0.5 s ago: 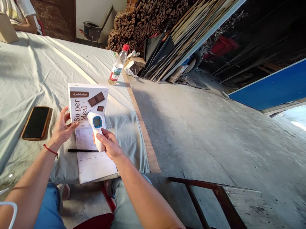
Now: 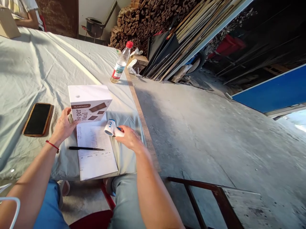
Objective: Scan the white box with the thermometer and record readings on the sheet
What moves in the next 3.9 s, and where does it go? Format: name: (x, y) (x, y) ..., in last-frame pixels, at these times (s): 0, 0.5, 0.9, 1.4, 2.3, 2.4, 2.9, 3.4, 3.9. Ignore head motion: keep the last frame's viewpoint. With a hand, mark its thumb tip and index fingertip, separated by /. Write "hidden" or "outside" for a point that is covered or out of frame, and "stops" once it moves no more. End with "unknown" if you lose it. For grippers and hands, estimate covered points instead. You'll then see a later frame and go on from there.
black pen: (86, 148) (84, 152) (94, 142) (89, 144) (88, 144) (88, 144) (89, 144) stops
left hand: (78, 121)/(73, 111) (71, 134)/(73, 133) (78, 142)/(81, 135) stops
right hand: (117, 138)/(116, 129) (98, 151)/(96, 154) (87, 141)/(87, 139) (82, 142)/(83, 144) (82, 142)/(83, 143) (82, 142)/(83, 143) (83, 143)/(84, 144) (84, 142)/(84, 143) (85, 141)/(86, 143)

